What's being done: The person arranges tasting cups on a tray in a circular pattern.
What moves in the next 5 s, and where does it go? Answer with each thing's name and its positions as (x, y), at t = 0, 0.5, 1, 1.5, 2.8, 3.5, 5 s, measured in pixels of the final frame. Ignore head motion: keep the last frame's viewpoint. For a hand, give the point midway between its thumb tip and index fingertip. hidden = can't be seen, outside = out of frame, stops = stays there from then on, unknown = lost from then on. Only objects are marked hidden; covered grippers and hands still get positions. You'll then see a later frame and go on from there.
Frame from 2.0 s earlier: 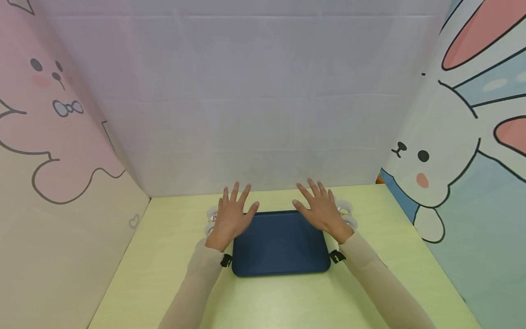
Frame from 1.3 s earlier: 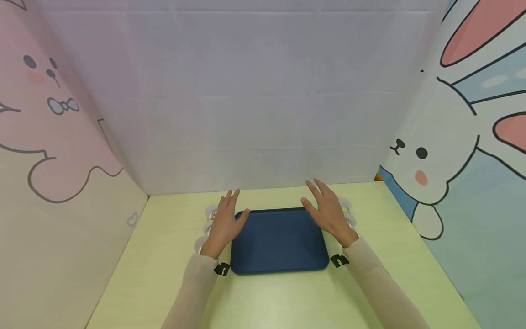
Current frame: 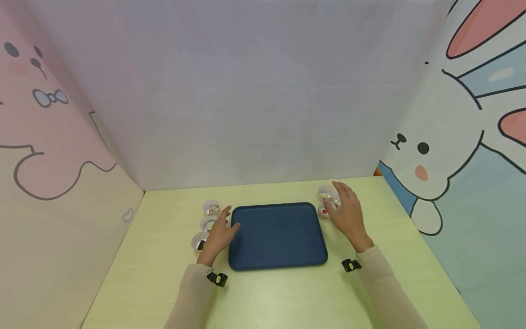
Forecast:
small white cup with red item: (345, 219) (345, 219) (345, 219) (345, 219) (345, 218) (346, 217) (343, 206)
left hand: (233, 214) (232, 220) (231, 223) (228, 229) stops
right hand: (328, 192) (337, 194) (344, 197) (348, 202) (342, 218) (343, 218) (340, 205)

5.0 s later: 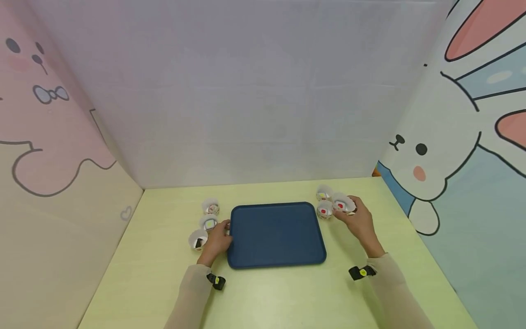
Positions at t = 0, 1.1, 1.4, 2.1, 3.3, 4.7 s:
small white cup with red item: (344, 206) (309, 203) (301, 199) (283, 204) (275, 209) (273, 209)
right hand: (339, 205) (305, 202) (297, 198) (279, 204) (272, 210) (276, 208)

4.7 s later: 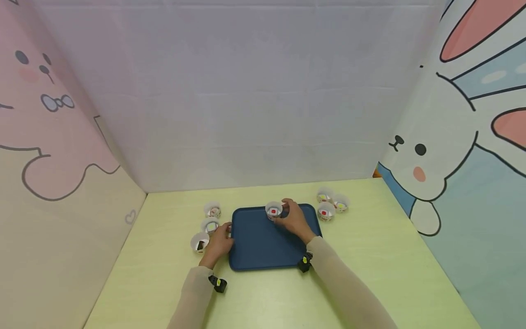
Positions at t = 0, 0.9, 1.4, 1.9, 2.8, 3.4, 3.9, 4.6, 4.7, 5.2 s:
right hand: (277, 210) (288, 196) (306, 191) (326, 187) (352, 190) (350, 198) (342, 201) stops

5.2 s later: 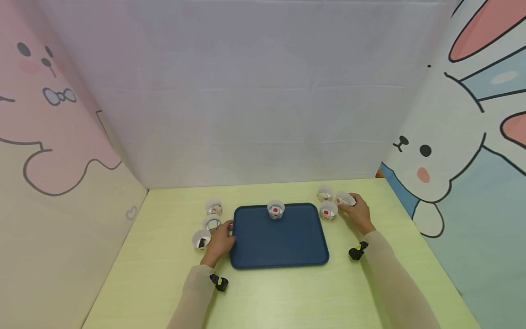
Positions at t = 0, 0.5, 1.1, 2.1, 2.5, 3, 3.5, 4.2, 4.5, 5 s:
small white cup with yellow item: (345, 201) (348, 201) (353, 199) (355, 194) (351, 193) (340, 194) (325, 202) (307, 213) (302, 215) (298, 217)
right hand: (343, 199) (346, 199) (351, 197) (352, 193) (349, 191) (336, 193) (322, 201) (303, 212) (299, 214) (295, 217)

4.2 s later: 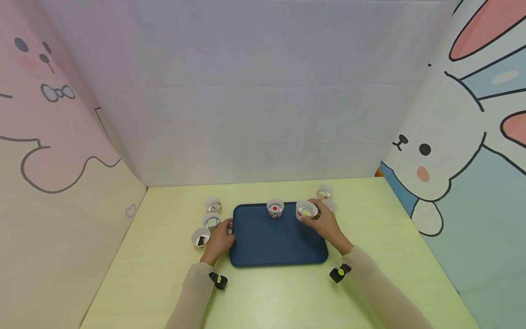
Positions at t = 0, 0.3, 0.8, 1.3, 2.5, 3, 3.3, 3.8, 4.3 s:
small white cup with yellow item: (307, 211) (302, 213) (297, 216) (295, 218) stops
right hand: (303, 211) (298, 213) (295, 215) (291, 218) (289, 217) (290, 216) (293, 212) (297, 205) (304, 199)

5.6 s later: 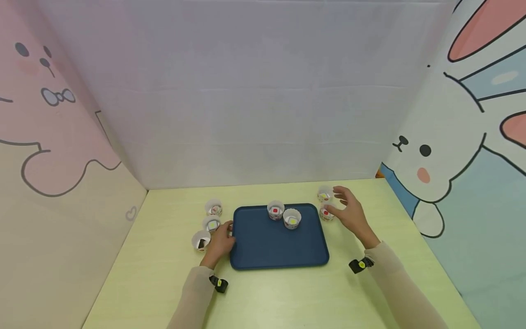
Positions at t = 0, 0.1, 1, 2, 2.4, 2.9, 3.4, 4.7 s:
right hand: (328, 197) (330, 197) (335, 203) (329, 208) (327, 210) (325, 211) stops

